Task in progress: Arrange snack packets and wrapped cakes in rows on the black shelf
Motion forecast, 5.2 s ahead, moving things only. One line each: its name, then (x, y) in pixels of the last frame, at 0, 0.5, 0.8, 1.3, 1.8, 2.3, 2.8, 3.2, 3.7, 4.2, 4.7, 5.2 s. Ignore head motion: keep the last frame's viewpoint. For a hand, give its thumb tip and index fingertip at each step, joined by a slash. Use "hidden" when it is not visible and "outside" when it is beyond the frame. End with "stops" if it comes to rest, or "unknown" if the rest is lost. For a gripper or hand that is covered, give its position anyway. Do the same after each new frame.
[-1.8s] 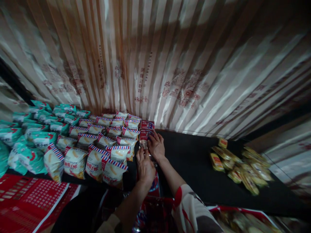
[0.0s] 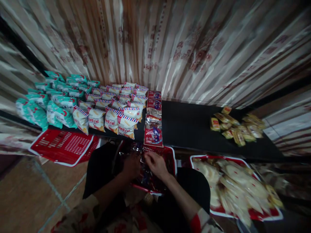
red and silver snack packet: hidden hidden hidden (137, 155) (154, 158) (166, 140) (165, 108) (156, 100) stops
left hand: (138, 162)/(140, 158) (128, 168)/(129, 166) (132, 168)/(133, 166) (133, 161)/(134, 156) (150, 168)/(150, 164) (163, 140)/(162, 140) (162, 118)/(161, 109) (161, 112)/(160, 104) (160, 111)/(158, 105) (160, 113)/(160, 108) (159, 157)/(163, 152) unknown
right hand: (148, 155)/(145, 156) (133, 172)/(132, 166) (135, 173)/(134, 173) (140, 161)/(137, 163) (169, 156)/(167, 158) (172, 147)/(172, 146) (169, 106)/(171, 106) (159, 98)/(160, 97) (159, 99)/(160, 97) (162, 101)/(161, 100) (163, 145)/(157, 142) (146, 167)/(145, 159)

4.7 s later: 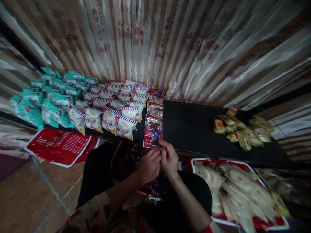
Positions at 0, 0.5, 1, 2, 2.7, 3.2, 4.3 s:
red and silver snack packet: hidden hidden hidden (155, 159) (164, 125) (159, 107) (156, 103)
right hand: (163, 148)/(157, 144) (145, 169)/(144, 161) (147, 167)/(144, 168) (162, 160)/(161, 155) (170, 118)/(171, 116) (165, 102)/(165, 100) (155, 105)/(154, 101)

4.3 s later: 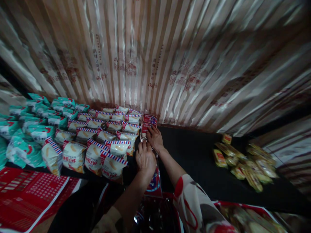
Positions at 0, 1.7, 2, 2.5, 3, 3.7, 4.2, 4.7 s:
red and silver snack packet: (149, 131) (147, 151) stops
red and silver snack packet: hidden hidden (135, 223) outside (160, 215) (154, 158) (155, 188) (148, 184)
left hand: (150, 151)/(150, 143) (124, 225)/(129, 207) (125, 228)/(130, 214) outside (149, 228)/(149, 223) (146, 176)/(144, 161) (143, 217)/(145, 197) (139, 208)/(141, 192)
right hand: (148, 133)/(147, 128) (137, 230)/(133, 226) outside outside (170, 230)/(165, 209) (159, 151)/(159, 150) (161, 182)/(165, 170) (157, 179)/(157, 172)

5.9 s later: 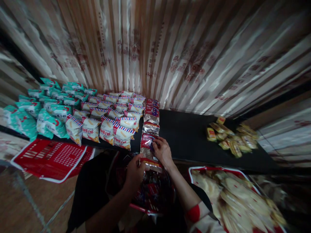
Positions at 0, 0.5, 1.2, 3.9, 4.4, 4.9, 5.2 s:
red and silver snack packet: (151, 152) (150, 151) (151, 150) (150, 145) (151, 145) (149, 143) (149, 143)
left hand: (144, 164)/(145, 156) (144, 162)/(144, 154) (144, 161)/(145, 153) (146, 164)/(149, 152) (148, 159)/(149, 148) (124, 159)/(124, 150) (126, 154)/(125, 145)
right hand: (155, 143)/(153, 141) (145, 143)/(145, 138) (147, 142)/(147, 135) unknown

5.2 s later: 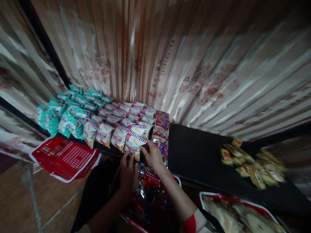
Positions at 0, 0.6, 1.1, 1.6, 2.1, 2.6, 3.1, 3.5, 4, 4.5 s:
red and silver snack packet: hidden hidden (152, 208) (161, 193) (172, 171) (164, 143) (160, 141) stops
left hand: (134, 164)/(134, 154) (134, 190)/(140, 189) (141, 214)/(148, 197) (149, 200)/(148, 204) (163, 182)/(163, 176) (156, 158)/(157, 146) stops
right hand: (142, 148)/(142, 141) (152, 194)/(150, 187) (163, 216)/(156, 213) (174, 197)/(170, 188) (179, 177)/(178, 173) (169, 143)/(169, 143) (165, 142)/(171, 136) (161, 134)/(167, 129) (159, 131)/(166, 127) (158, 132)/(163, 128)

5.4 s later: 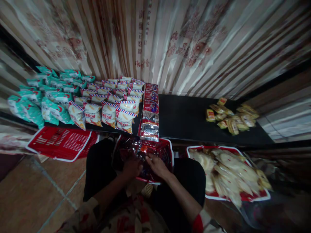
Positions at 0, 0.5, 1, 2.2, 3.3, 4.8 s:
red and silver snack packet: (149, 130) (149, 130) (149, 130) (149, 130) (149, 130) (150, 122)
red and silver snack packet: hidden hidden (150, 158) (150, 147) (149, 140) (147, 163)
left hand: (141, 166)/(143, 162) (139, 174)/(139, 175) (147, 149)/(147, 153) (146, 151)/(147, 151) (145, 145)/(146, 144) (138, 168)/(138, 166)

